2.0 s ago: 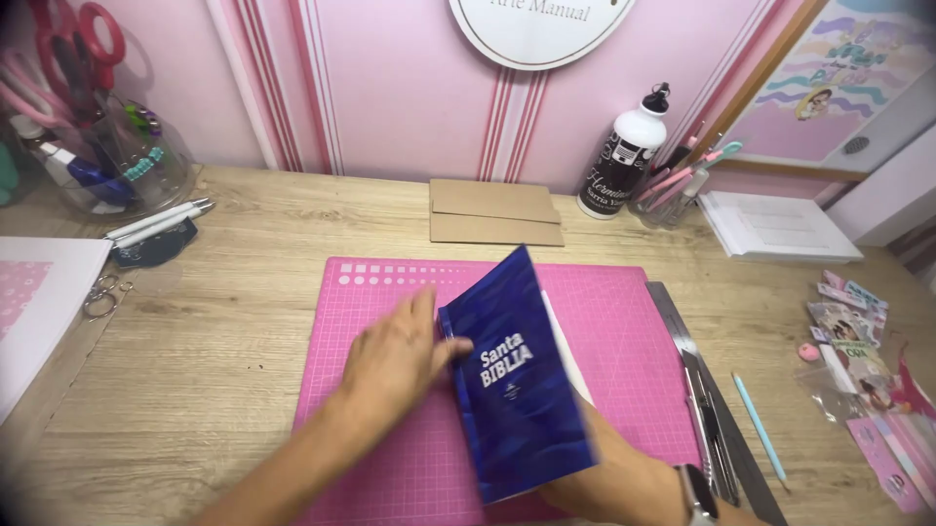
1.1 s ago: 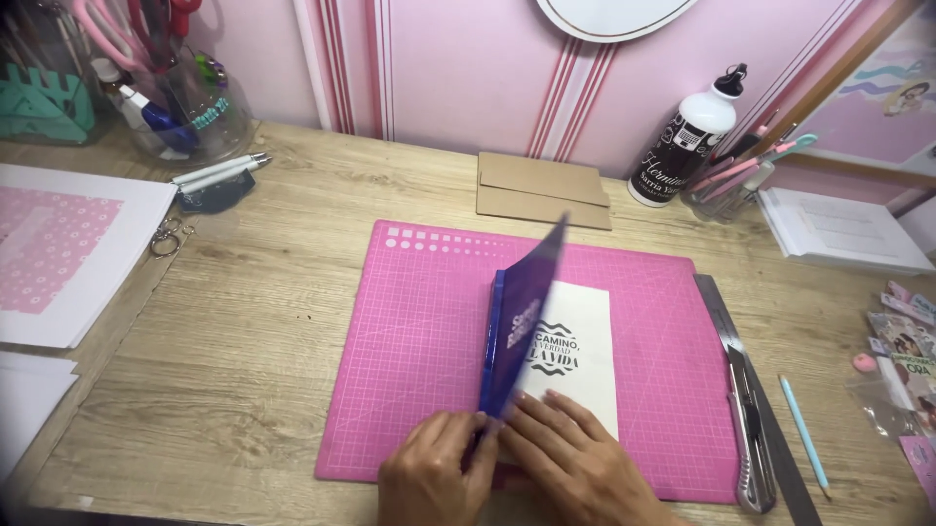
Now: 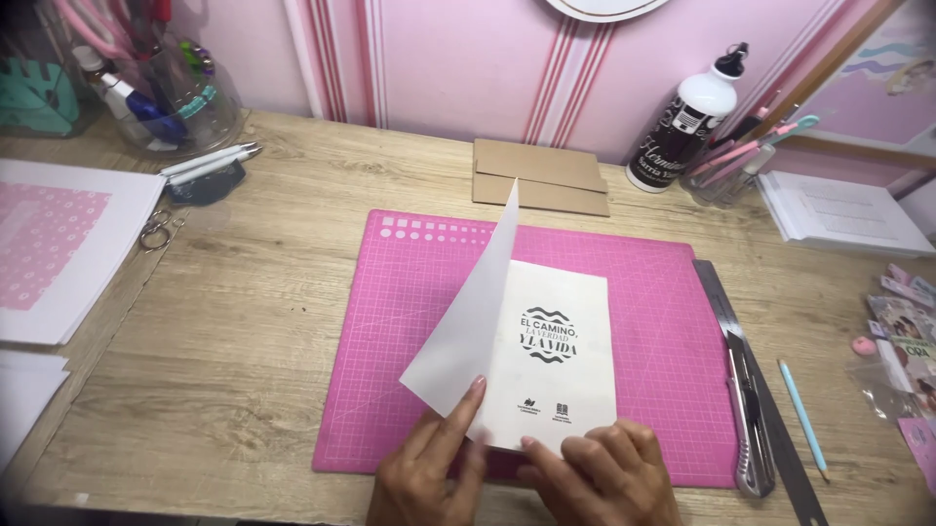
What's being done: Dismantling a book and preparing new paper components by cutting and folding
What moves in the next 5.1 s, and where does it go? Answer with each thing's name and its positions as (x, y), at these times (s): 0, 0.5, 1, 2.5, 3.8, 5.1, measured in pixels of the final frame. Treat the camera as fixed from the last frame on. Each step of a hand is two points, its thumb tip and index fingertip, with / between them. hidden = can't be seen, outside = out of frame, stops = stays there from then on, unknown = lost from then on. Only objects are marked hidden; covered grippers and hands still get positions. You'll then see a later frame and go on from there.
left hand: (465, 435)/(481, 391) (510, 443)/(481, 390) (546, 465)/(498, 390) (480, 436)/(461, 420) (440, 324)/(412, 246) (484, 260)/(490, 233)
right hand: (519, 468)/(524, 441) (548, 494)/(571, 475) (549, 454)/(585, 450) (507, 433)/(510, 423) (490, 383)/(490, 354) (480, 377)/(469, 320)

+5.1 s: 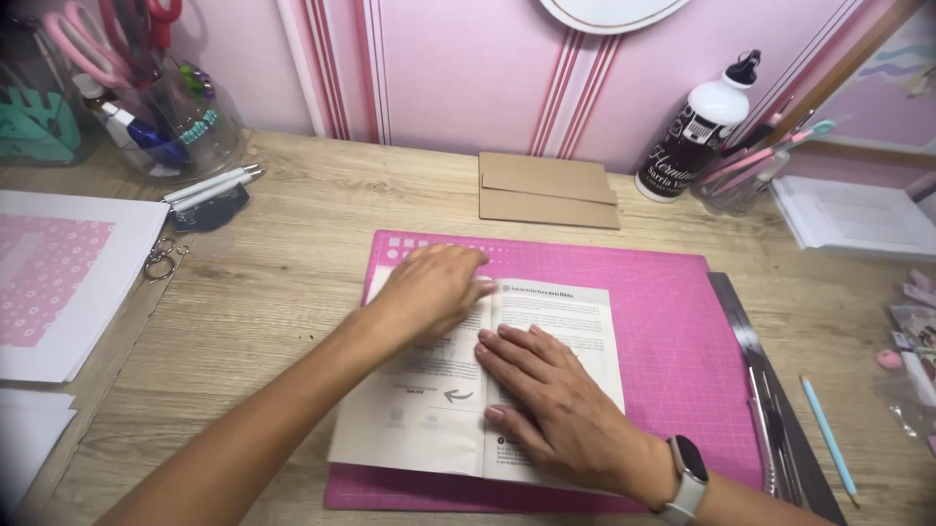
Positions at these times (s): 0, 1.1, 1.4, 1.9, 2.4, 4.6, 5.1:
paperback Bible (main page block): (544, 380) (554, 396) (595, 377) (626, 407) (640, 408) (539, 449) (563, 449)
blue front cover with first pages: hidden hidden hidden hidden hidden (464, 327) (461, 372)
left hand: (488, 284)/(493, 255) (507, 295)/(494, 295) (579, 290)/(574, 294) (606, 422)/(568, 423) (591, 395)/(585, 407) (459, 194)/(453, 243) (486, 217)/(463, 227)
right hand: (487, 412)/(475, 351) (518, 324)/(514, 255) (546, 349)/(534, 287) (582, 458)/(635, 397) (608, 456)/(632, 395) unknown

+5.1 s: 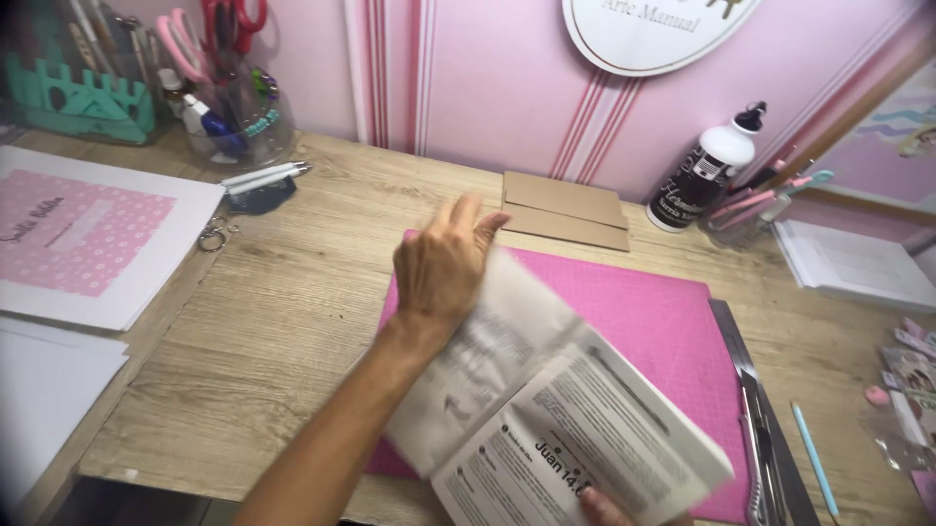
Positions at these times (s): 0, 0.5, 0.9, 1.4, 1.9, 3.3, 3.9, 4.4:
paperback Bible (main page block): (563, 435) (676, 455) (684, 393) (696, 418) (753, 429) (627, 421) (614, 327) (620, 389)
blue front cover with first pages: (475, 358) (493, 473) (498, 443) (534, 432) (465, 373) (413, 329) stops
left hand: (511, 220)/(488, 229) (611, 478)/(583, 415) (603, 400)/(592, 377) (620, 438)/(555, 407) (462, 311)/(395, 342) (549, 378)/(563, 336) (544, 355)/(516, 320) (582, 436)/(621, 397)

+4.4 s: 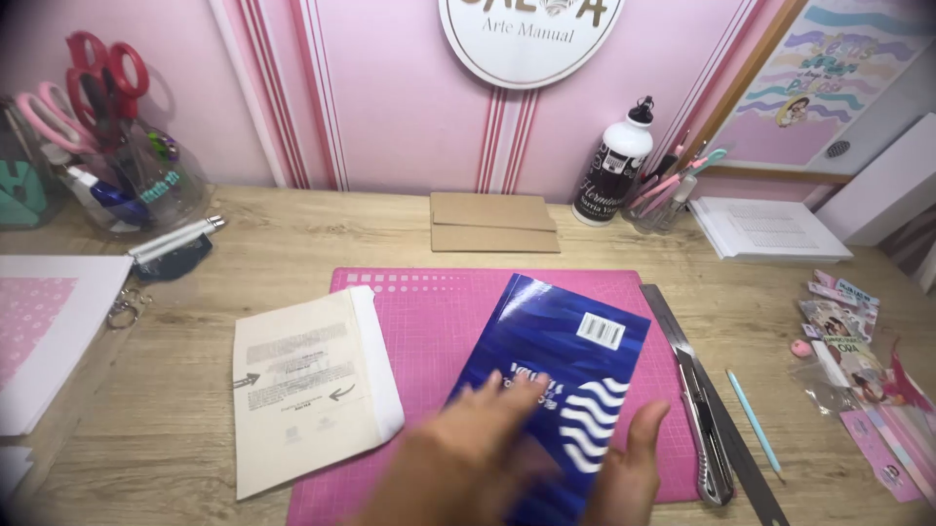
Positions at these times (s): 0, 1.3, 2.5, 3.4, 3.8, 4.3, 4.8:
paperback Bible (main page block): (556, 387) (511, 411) (505, 427) (505, 427) (506, 429) (496, 425) (507, 417)
blue back cover with last pages: (556, 387) (511, 411) (405, 360) (413, 361) (411, 361) (401, 351) (377, 343)
left hand: (521, 443)/(550, 397) outside (432, 522)/(371, 353) outside/(375, 362) (425, 504)/(377, 367) (348, 371)/(329, 316) (420, 386)/(476, 335)
right hand: (654, 408)/(585, 376) (615, 390)/(506, 389) (611, 400)/(542, 389) (612, 406)/(537, 391) (611, 408)/(539, 391) (522, 443)/(518, 408) (527, 447)/(533, 412)

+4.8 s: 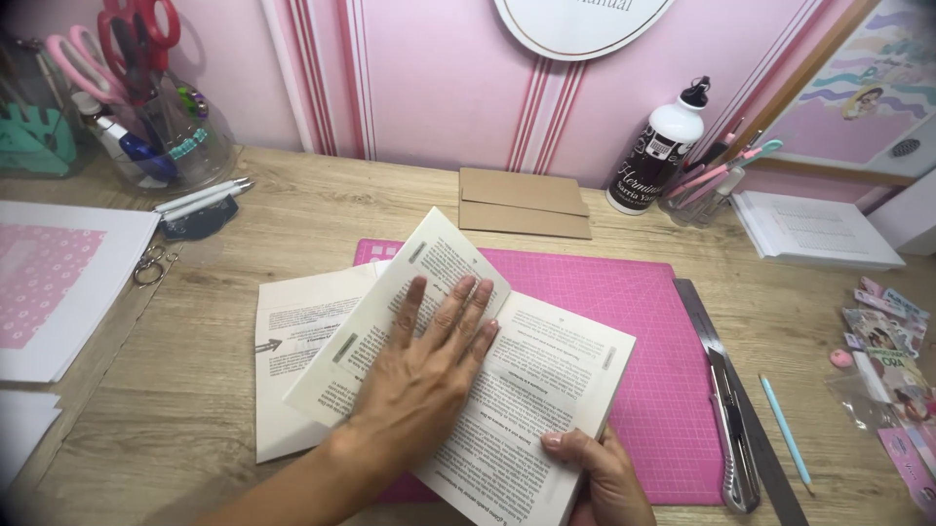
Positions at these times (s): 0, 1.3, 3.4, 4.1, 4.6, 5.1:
paperback Bible (main page block): (526, 406) (578, 411) hidden (661, 394) (647, 364) (602, 394)
blue back cover with last pages: (398, 321) (421, 426) (448, 423) (395, 474) (288, 369) (288, 369)
left hand: (439, 368)/(499, 321) (511, 326)/(476, 347) (416, 317)/(416, 359) (469, 423)/(453, 434) (462, 369)/(437, 385) (512, 470)/(474, 475)
right hand: (545, 438)/(552, 403) (623, 407)/(604, 369) unknown

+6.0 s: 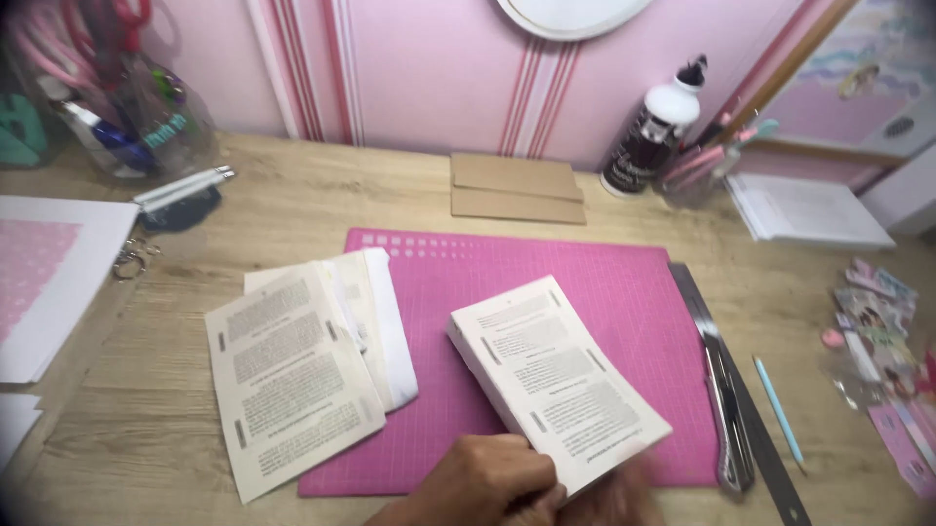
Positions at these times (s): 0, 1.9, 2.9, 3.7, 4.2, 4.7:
paperback Bible (main page block): (556, 380) (537, 363) (537, 363) (540, 348) (538, 356) (541, 364)
blue front cover with first pages: (369, 321) (374, 351) hidden hidden hidden hidden
blue back cover with last pages: (290, 377) (296, 411) hidden hidden hidden hidden
left hand: (553, 487)/(520, 500) (306, 357)/(313, 282) outside unknown

